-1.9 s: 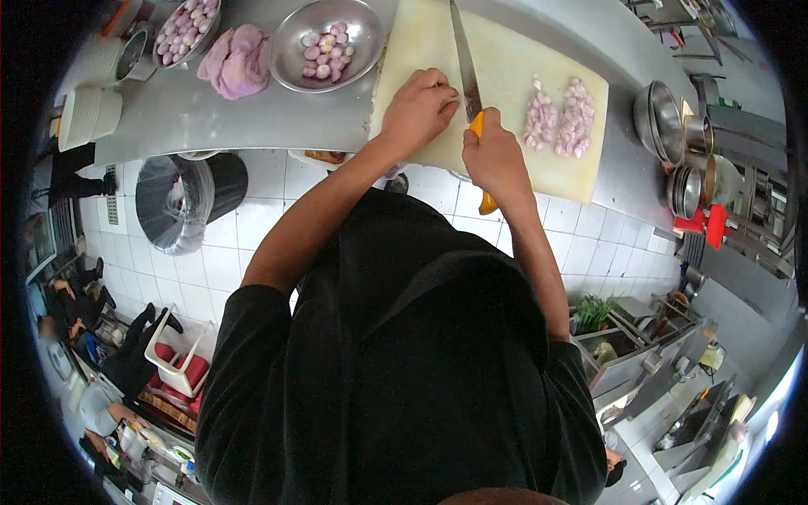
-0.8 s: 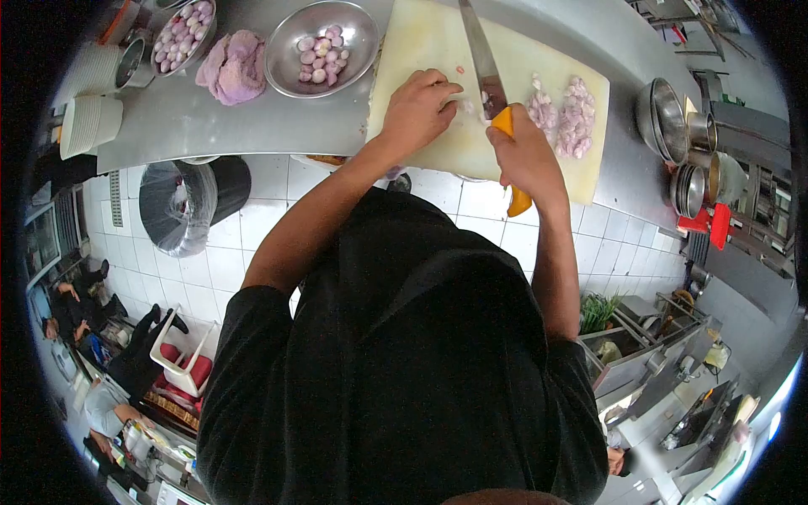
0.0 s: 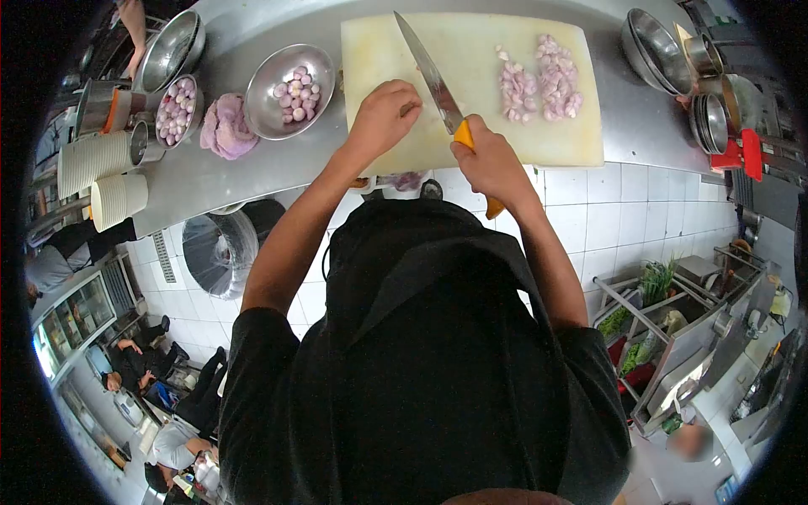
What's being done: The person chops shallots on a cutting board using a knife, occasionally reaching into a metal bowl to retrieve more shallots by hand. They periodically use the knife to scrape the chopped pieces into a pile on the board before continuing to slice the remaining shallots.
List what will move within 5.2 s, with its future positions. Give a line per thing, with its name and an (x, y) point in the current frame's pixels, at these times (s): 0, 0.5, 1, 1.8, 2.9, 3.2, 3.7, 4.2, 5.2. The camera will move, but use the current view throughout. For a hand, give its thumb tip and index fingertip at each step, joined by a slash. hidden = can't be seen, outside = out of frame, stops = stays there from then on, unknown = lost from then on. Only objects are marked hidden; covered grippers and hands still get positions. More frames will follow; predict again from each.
yellow-handled knife: (452, 115) (444, 122) (446, 126) (443, 125) (502, 104) (468, 107) (465, 111) (462, 116) (429, 115)
peeled shallot: (412, 105) (427, 114) (426, 113) (425, 112) hidden hidden hidden hidden hidden
peeled shallot: hidden hidden hidden hidden hidden hidden (308, 101) (407, 114) (411, 113)
left hand: (418, 109)/(419, 99) (428, 118)/(423, 108) (426, 114)/(424, 108) (424, 112)/(422, 109) (286, 114)/(282, 105) (310, 103)/(300, 98) (311, 84)/(302, 80) (411, 120)/(407, 103) (413, 115)/(410, 107)
right hand: (458, 141)/(469, 135) (449, 156)/(461, 143) (454, 161)/(464, 149) (450, 160)/(460, 148) (496, 132)/(505, 125) (469, 139)/(481, 129) (467, 142)/(479, 130) (462, 146)/(476, 135) (432, 146)/(448, 132)

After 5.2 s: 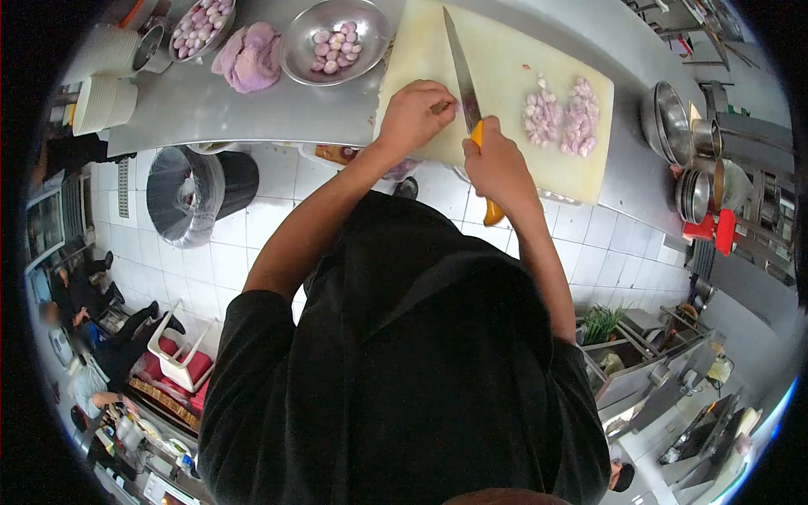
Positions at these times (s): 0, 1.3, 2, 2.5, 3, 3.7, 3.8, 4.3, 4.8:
yellow-handled knife: (472, 112) (458, 99) (488, 118) (474, 123) (479, 125) (474, 110) (479, 117) (472, 106) (475, 115)
right hand: (466, 142)/(483, 134) (454, 134)/(470, 125) (482, 148)/(496, 141) (465, 156)/(480, 148) (474, 162)/(488, 154) (467, 144)/(481, 136) (475, 148)/(486, 142) (464, 139)/(480, 130) (468, 149)/(480, 142)

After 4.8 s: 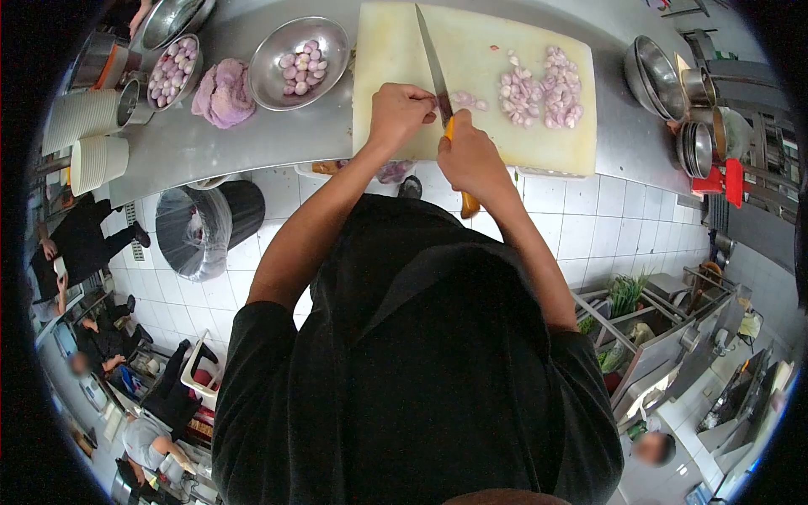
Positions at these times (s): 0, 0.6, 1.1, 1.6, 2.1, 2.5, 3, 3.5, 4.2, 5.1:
yellow-handled knife: (446, 107) (448, 114) (442, 105) (453, 94) (507, 97) (475, 100) (475, 100) (476, 103) (454, 122) (438, 98)
peeled shallot: hidden hidden hidden hidden hidden hidden hidden (374, 74) (429, 104) (429, 103)
left hand: (433, 101)/(431, 102) (431, 102)/(431, 102) (430, 101)/(429, 102) (420, 103)/(420, 95) (251, 86)/(244, 74) (299, 89)/(296, 81) (298, 83)/(296, 78) (375, 80)/(372, 69) (425, 108)/(427, 101) (423, 108)/(425, 99)
right hand: (445, 143)/(457, 133) (452, 145)/(463, 140) (440, 139)/(454, 130) (452, 128)/(463, 119) (500, 126)/(510, 119) (473, 133)/(486, 121) (473, 133)/(487, 125) (473, 134)/(486, 123) (453, 155)/(470, 145) (439, 127)/(453, 121)

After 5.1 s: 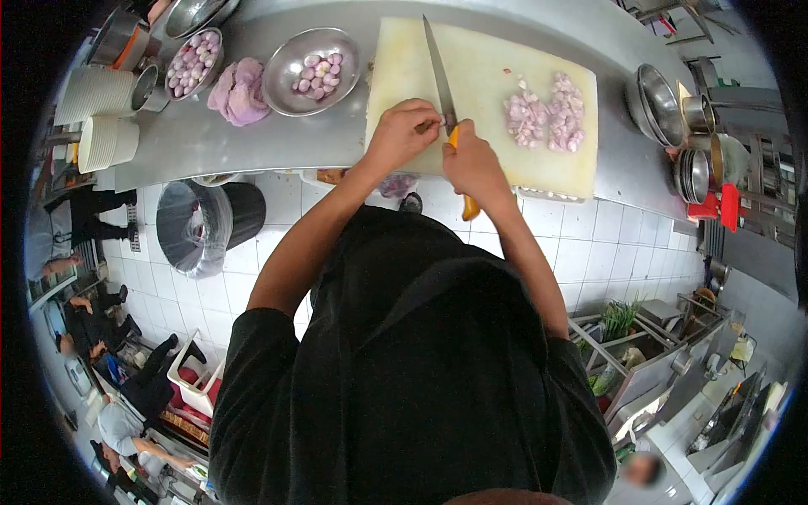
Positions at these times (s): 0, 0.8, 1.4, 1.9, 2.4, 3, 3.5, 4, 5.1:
yellow-handled knife: (449, 116) (467, 119) (467, 124) (457, 114) (463, 115) (458, 115) (456, 113) (452, 108) (460, 124)
left hand: (435, 124)/(437, 116) (448, 129)/(456, 116) (447, 122)/(443, 119) (446, 122)/(444, 114) (444, 122)/(443, 115) (444, 123)/(443, 117) (443, 123)/(442, 117) (448, 120)/(448, 109) (450, 120)/(447, 122)
right hand: (449, 144)/(462, 139) (468, 152)/(481, 142) (465, 155)/(479, 148) (457, 145)/(471, 137) (463, 149)/(477, 141) (460, 145)/(472, 138) (457, 148)/(470, 139) (451, 144)/(464, 133) (456, 154)/(469, 147)

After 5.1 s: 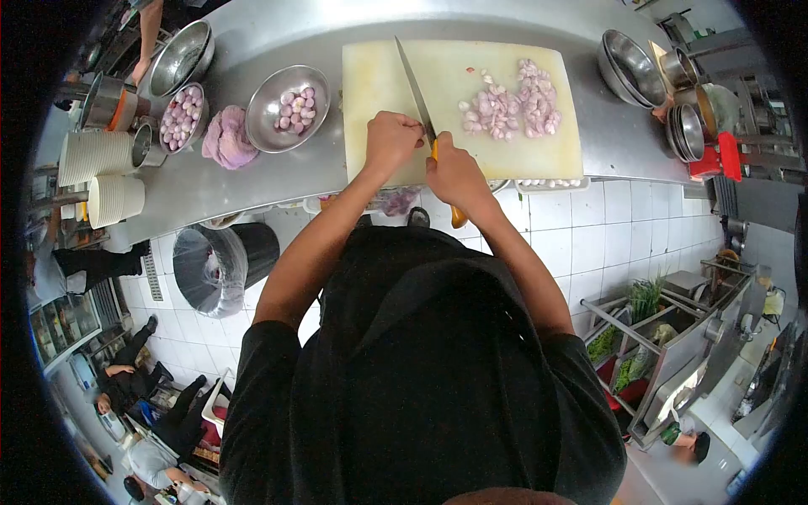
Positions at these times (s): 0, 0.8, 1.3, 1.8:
left hand: (421, 128)/(419, 131) (418, 127)/(419, 128) (417, 129)/(420, 131) (383, 134)/(381, 123)

